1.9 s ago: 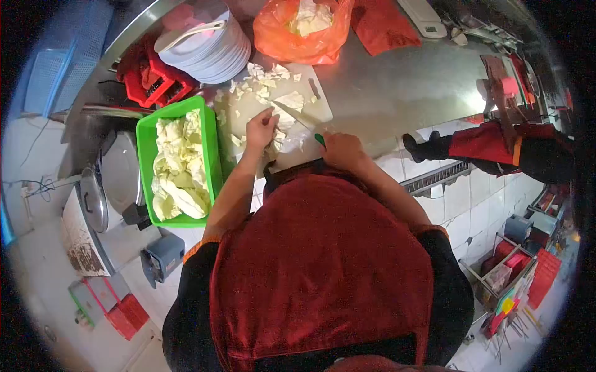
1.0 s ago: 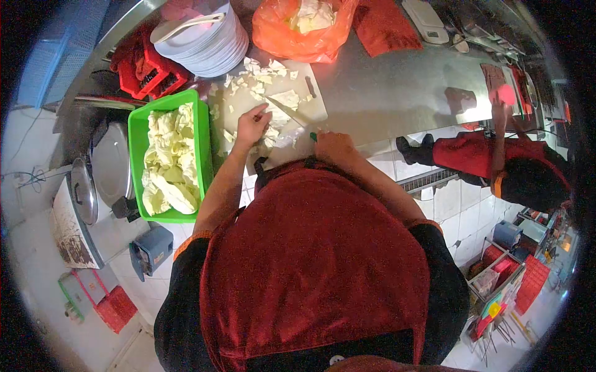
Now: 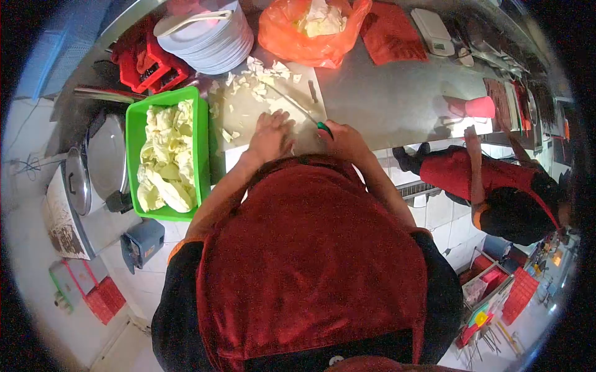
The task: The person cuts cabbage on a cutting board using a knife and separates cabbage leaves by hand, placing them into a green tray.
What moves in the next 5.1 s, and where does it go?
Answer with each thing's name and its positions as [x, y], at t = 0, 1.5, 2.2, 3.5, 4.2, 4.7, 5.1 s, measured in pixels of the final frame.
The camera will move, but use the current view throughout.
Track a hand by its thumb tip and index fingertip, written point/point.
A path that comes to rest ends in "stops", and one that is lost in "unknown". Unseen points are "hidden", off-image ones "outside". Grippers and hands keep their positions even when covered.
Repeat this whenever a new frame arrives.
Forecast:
green-handled kitchen knife: [299, 108] [295, 112] [294, 107] [299, 106] [294, 101] [292, 101] [288, 98]
pale cabbage leaf: [282, 123] [285, 121] [286, 119] [324, 16] stops
left hand: [289, 138]/[291, 120] [289, 137]/[287, 118] [287, 139]/[287, 118] [280, 159]/[275, 138] [269, 153]/[266, 142] [239, 138]/[230, 131] [245, 116]/[221, 106]
right hand: [320, 131]/[328, 131] [317, 137]/[327, 133] [317, 132]/[322, 130] [314, 27]/[311, 33] [323, 118]/[327, 105] [309, 104]/[306, 99] [298, 86]/[297, 83]

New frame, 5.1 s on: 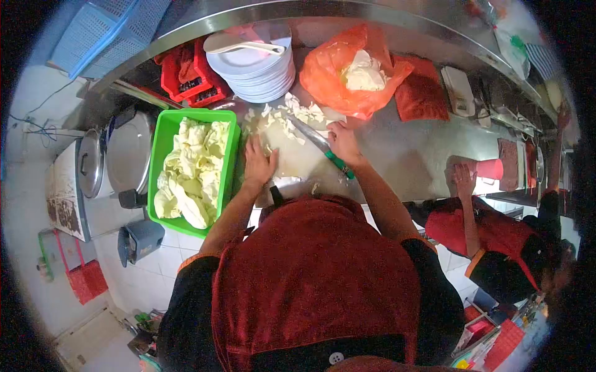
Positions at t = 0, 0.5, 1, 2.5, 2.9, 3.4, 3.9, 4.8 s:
pile of chopped cabbage scraps: [292, 116] [286, 117] [286, 126] [301, 135] [297, 114] [264, 147] hidden hidden
left hand: [277, 152]/[255, 136] [281, 117]/[259, 101] [278, 117]/[272, 105] [291, 129]/[285, 126] [212, 136]/[210, 141] [170, 173]/[168, 168] [216, 162]/[221, 151] [148, 132]/[149, 126]
right hand: [331, 134]/[330, 130] [293, 110]/[294, 94] [289, 110]/[288, 105] [319, 127]/[321, 124] [277, 113]/[281, 108] [253, 149]/[255, 137] [343, 176]/[351, 163] [337, 174]/[337, 175]

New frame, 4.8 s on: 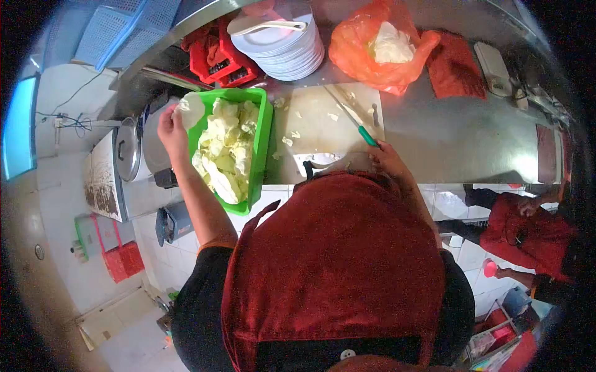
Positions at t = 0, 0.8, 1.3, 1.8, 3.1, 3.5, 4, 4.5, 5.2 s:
green-handled kitchen knife: [353, 116] [359, 127] [344, 132] [343, 126] [333, 121] [376, 130] [386, 132] [370, 130] [342, 129]
broad pale cabbage leaf: [191, 110] [307, 112] [317, 108] [321, 110] [329, 110] [330, 110] [332, 109] [328, 108] [324, 126]
left hand: [177, 111]/[178, 106] [318, 140]/[319, 130] [309, 125]/[300, 113] [316, 119]/[298, 106] [312, 118]/[304, 111] [319, 117]/[311, 107] [324, 106]/[306, 96] [323, 106]/[314, 105] [317, 125]/[309, 124]
right hand: [370, 149]/[370, 151] [372, 159]/[376, 153] [362, 155]/[367, 151] [362, 153]/[368, 147] [348, 140]/[356, 138] [390, 159]/[393, 160] [395, 163]/[397, 163] [381, 162]/[384, 161] [355, 156]/[364, 152]

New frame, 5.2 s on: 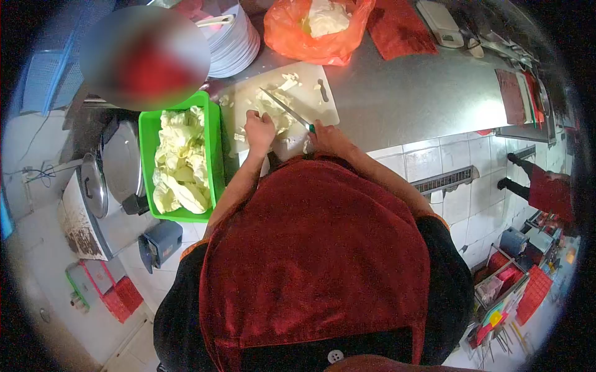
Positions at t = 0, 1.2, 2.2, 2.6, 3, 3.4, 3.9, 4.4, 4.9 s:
green-handled kitchen knife: [291, 112] [284, 101] [292, 102] [296, 103] stops
broad pale cabbage leaf: [273, 113] [254, 103] [290, 99] [322, 10] [326, 18] [327, 12] [327, 12] [327, 12] hidden
pale cabbage leaf: hidden hidden hidden hidden [176, 137] [162, 128] [233, 102] [313, 43] [331, 14]
left hand: [264, 114]/[256, 115] [246, 107]/[242, 108] [278, 94]/[273, 90] [205, 113]/[186, 101] [188, 144]/[166, 141] [164, 134]/[168, 131] [228, 103]/[241, 97] [249, 115]/[259, 99] [179, 159]/[161, 162]
right hand: [310, 135]/[318, 129] [303, 119]/[312, 114] [314, 82]/[290, 85] [332, 5]/outside [321, 2]/outside [300, 10]/outside [321, 123]/[325, 103] [317, 47]/[322, 35] [299, 55]/[305, 44]

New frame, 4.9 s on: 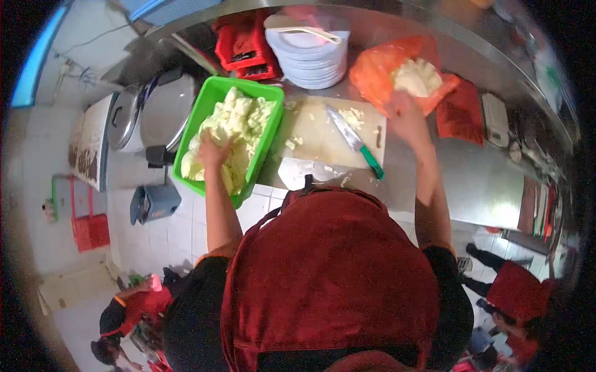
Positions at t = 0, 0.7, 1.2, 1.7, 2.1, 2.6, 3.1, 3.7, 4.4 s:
crinkled pale cabbage leaf: [212, 138] [192, 100] [338, 129] [351, 137] [354, 138] [316, 121] [373, 91] [413, 73] [414, 79]
left hand: [228, 137]/[208, 131] [193, 113]/[195, 112] [316, 115]/[325, 119] [340, 129]/[334, 136] [344, 125]/[342, 128] [322, 111]/[320, 112] [362, 78]/[367, 76] [401, 55]/[399, 39] [232, 118]/[218, 109]
right hand: [384, 104]/[391, 96] [368, 173]/[374, 162] [342, 131]/[346, 106] [362, 124]/[364, 134] [358, 125]/[359, 128] [390, 120]/[385, 118] [377, 162]/[373, 157] [421, 188]/[417, 187] [383, 169]/[381, 157]

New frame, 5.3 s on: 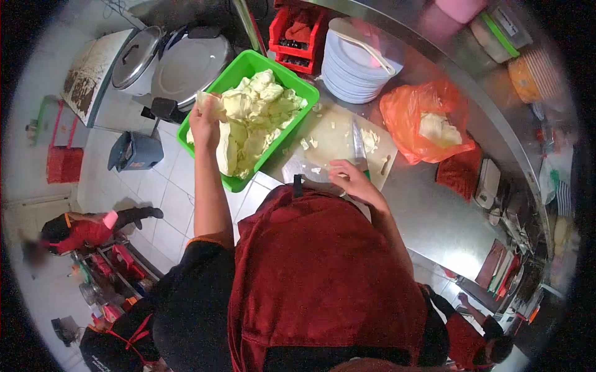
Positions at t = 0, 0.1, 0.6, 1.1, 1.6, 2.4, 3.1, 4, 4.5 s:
green-handled kitchen knife: [359, 153] [359, 153] [359, 153] [359, 153] [361, 158] [361, 174] [347, 160] [351, 158] [339, 157]
small cabbage leaf piece: [210, 105] [209, 101] [243, 77] hidden hidden hidden hidden hidden hidden
large long cabbage leaf: [226, 149] [226, 149] [226, 149] [189, 130] [217, 112] [345, 149] [346, 149] [340, 140] [339, 143]
left hand: [209, 98]/[214, 95] [211, 94]/[214, 93] [238, 79]/[228, 76] [175, 129]/[176, 124] [204, 97]/[206, 91] [346, 146]/[355, 133] [337, 143]/[338, 142] [329, 140]/[328, 140] [325, 143]/[322, 142]
right hand: [331, 177]/[332, 163] [336, 181]/[335, 172] [347, 188]/[345, 184] [357, 188]/[367, 180] [364, 189]/[373, 182] [359, 202]/[365, 200] [346, 188]/[354, 188] [352, 186]/[359, 184] [347, 186]/[352, 184]

